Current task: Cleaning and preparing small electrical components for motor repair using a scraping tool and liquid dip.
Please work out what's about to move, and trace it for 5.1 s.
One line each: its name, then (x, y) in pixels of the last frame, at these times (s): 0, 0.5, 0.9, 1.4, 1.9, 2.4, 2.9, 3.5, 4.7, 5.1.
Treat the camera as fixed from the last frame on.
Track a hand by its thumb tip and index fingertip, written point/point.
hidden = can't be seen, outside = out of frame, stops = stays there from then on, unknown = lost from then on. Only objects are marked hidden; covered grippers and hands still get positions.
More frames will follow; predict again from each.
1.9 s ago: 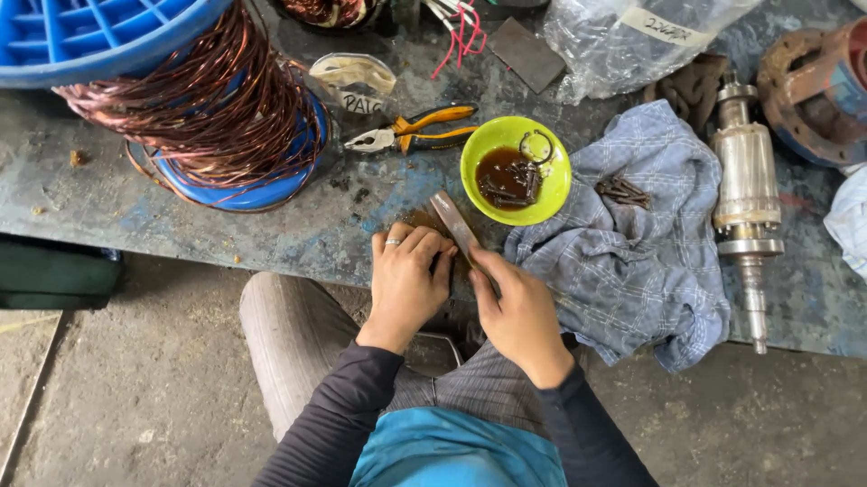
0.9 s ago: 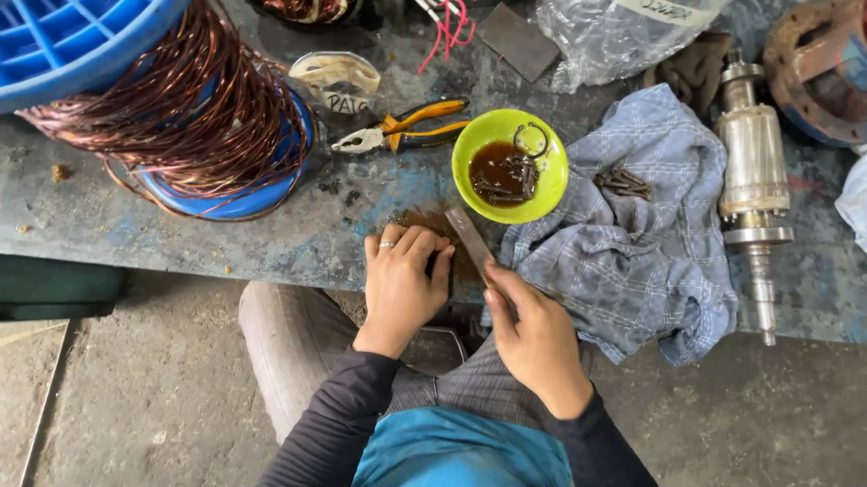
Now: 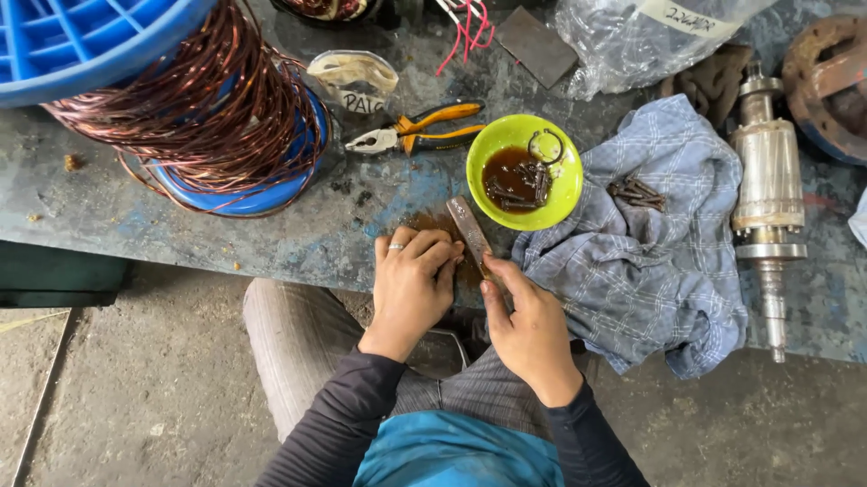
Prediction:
flat rust-stained scraping brush: (480, 249) (475, 247) (480, 264) (486, 271) (485, 275) (496, 274) (503, 278) (498, 273) (487, 252) (487, 270)
right hand: (484, 282)/(479, 258) (479, 285)/(475, 260) (483, 303)/(482, 276) (488, 315)/(489, 286) (486, 319)/(488, 289) (499, 316)/(501, 283) (507, 319)/(507, 289) (502, 310)/(501, 281) (488, 287)/(485, 258) (489, 312)/(486, 281)

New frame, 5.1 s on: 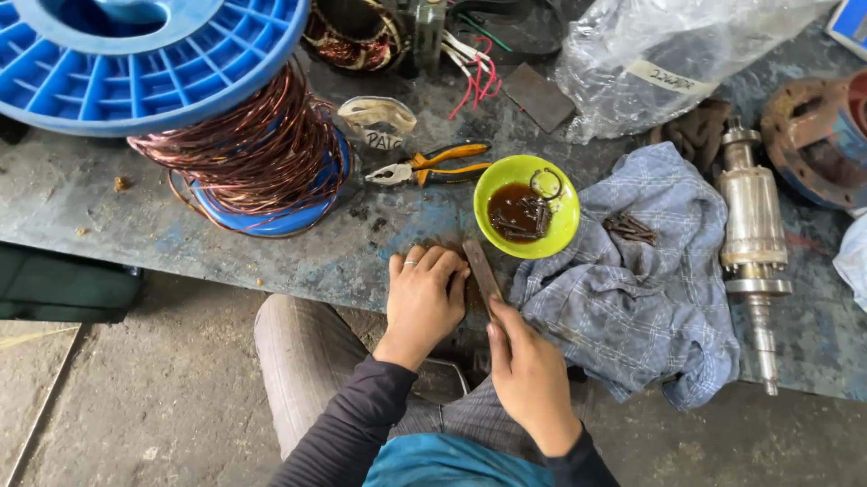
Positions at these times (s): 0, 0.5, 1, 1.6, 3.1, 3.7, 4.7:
flat rust-stained scraping brush: (490, 291) (493, 280) (487, 268) (510, 301) (483, 274) (489, 278) (515, 310)
right hand: (491, 330)/(489, 302) (495, 319)/(493, 294) (487, 300)/(481, 280) (515, 346)/(512, 316) (485, 314)/(482, 287) (486, 310)/(482, 291) (520, 355)/(516, 322)

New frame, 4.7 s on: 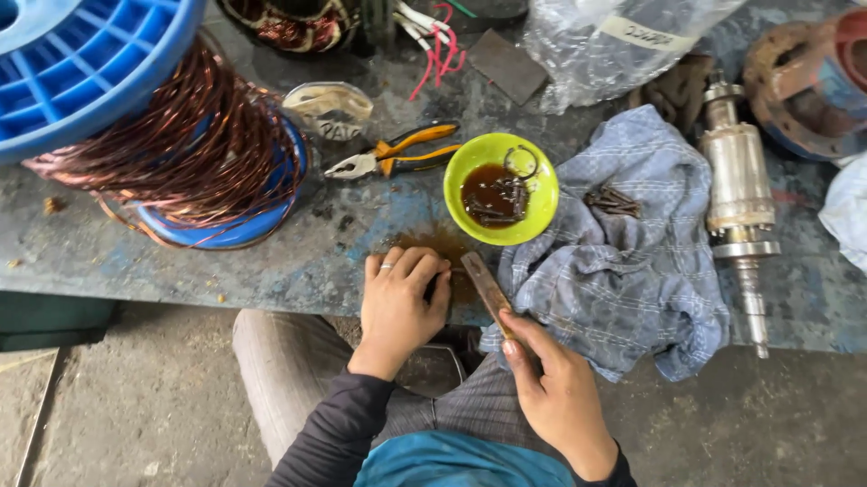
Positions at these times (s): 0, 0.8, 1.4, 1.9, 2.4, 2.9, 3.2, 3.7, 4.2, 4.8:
flat rust-stained scraping brush: (497, 303) (469, 280) (473, 278) (469, 267) (434, 219) stops
small dark bolt: (457, 269) hidden hidden hidden hidden hidden (372, 295) (554, 339) (528, 338) (537, 340)
blue checked cloth: (623, 249) (623, 249) (623, 249) (623, 249) (623, 249) (623, 249) (632, 258) (637, 260) (627, 254) (632, 250)
left hand: (445, 271)/(443, 270) (445, 267)/(437, 269) (444, 269)/(439, 269) (451, 276)/(433, 266) (440, 282)/(431, 275) (390, 276)/(375, 273) (362, 306)/(350, 299) (540, 346)/(535, 335) (518, 349)/(516, 338) (535, 354)/(538, 343)
right hand: (507, 349)/(501, 313) (474, 324)/(471, 292) (478, 320)/(475, 288) (483, 321)/(477, 281) (610, 364)/(612, 335) (500, 376)/(510, 368) (513, 390)/(495, 374) (563, 384)/(547, 364) (532, 371)/(552, 335) (542, 349)/(538, 329)

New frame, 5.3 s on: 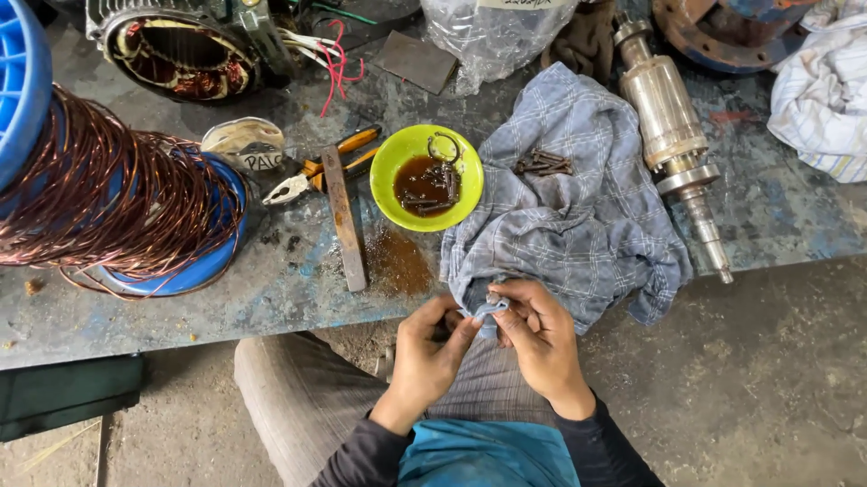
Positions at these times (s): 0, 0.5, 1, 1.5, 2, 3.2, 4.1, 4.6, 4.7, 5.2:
left hand: (480, 318)/(468, 325) (485, 306)/(480, 281) (473, 277)/(469, 284) (476, 277)/(468, 260) (473, 278)/(470, 278) (477, 286)/(463, 299) (470, 285)/(476, 286) (468, 275)/(481, 292) (449, 267)/(474, 279) (466, 283)/(469, 288)
right hand: (500, 311)/(491, 292) (491, 296)/(492, 292) (486, 304)/(487, 281) (481, 297)/(481, 278) (484, 295)/(485, 281) (483, 307)/(492, 300) (489, 300)/(486, 295) (494, 304)/(500, 298) (505, 298)/(514, 292) (514, 299)/(520, 298)

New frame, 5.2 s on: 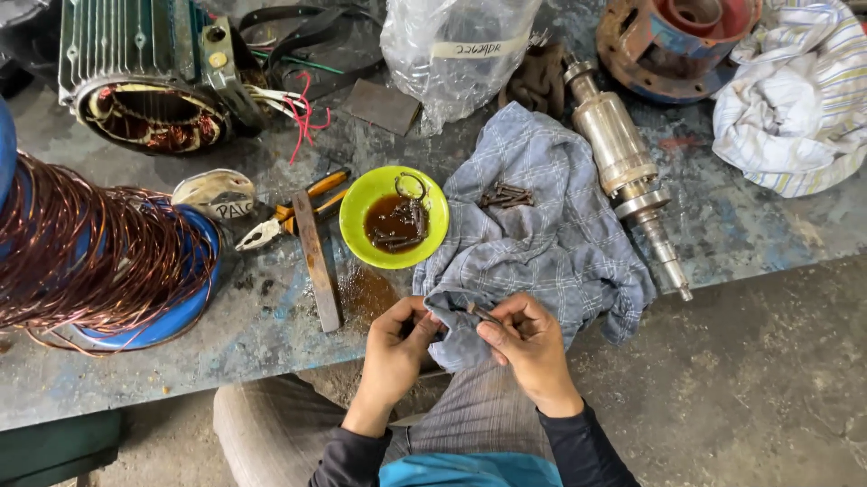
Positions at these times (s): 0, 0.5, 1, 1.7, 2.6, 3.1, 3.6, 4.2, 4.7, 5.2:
small dark bolt: (484, 315) (470, 304) hidden hidden hidden hidden hidden hidden (481, 313) (481, 315)
blue checked cloth: (528, 237) (525, 235) (525, 234) (530, 235) (510, 234) (514, 229) (522, 228) stops
left hand: (439, 315)/(442, 319) (465, 326)/(462, 307) (469, 324)/(458, 305) (447, 317)/(452, 309) (441, 312)/(443, 293) (440, 316)/(445, 295) (448, 309)/(444, 314) (470, 323)/(460, 312) (462, 313)/(464, 314) (465, 317)/(463, 317)
right hand: (485, 328)/(491, 327) (474, 311)/(467, 292) (472, 317)/(465, 309) (467, 321)/(465, 314) (462, 328)/(457, 313) (459, 326)/(463, 319) (473, 318)/(470, 305) (481, 306)/(475, 315) (480, 321)/(480, 308) (479, 302)/(480, 335)

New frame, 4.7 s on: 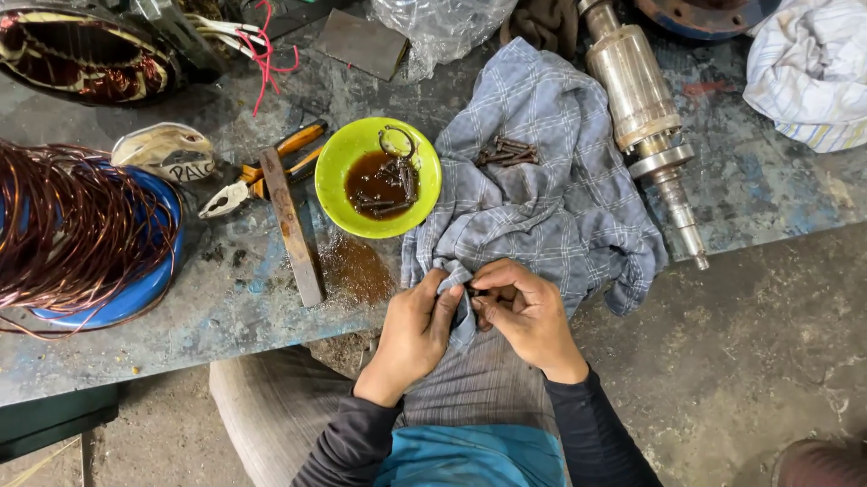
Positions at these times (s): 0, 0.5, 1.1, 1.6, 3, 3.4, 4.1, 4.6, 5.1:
left hand: (454, 290)/(457, 291) (458, 295)/(455, 294) (455, 295)/(455, 296) (451, 296)/(449, 305) (453, 299)/(450, 315) (452, 301)/(450, 309) (435, 289)/(440, 313) (443, 299)/(462, 285) (445, 285)/(448, 270)
right hand: (475, 299)/(475, 285) (473, 280)/(474, 314) (475, 301)/(479, 290) (482, 285)/(481, 305) (476, 303)/(475, 292) (472, 283)/(479, 314) (500, 295)/(499, 280) (489, 292)/(497, 275) (463, 304)/(467, 283)

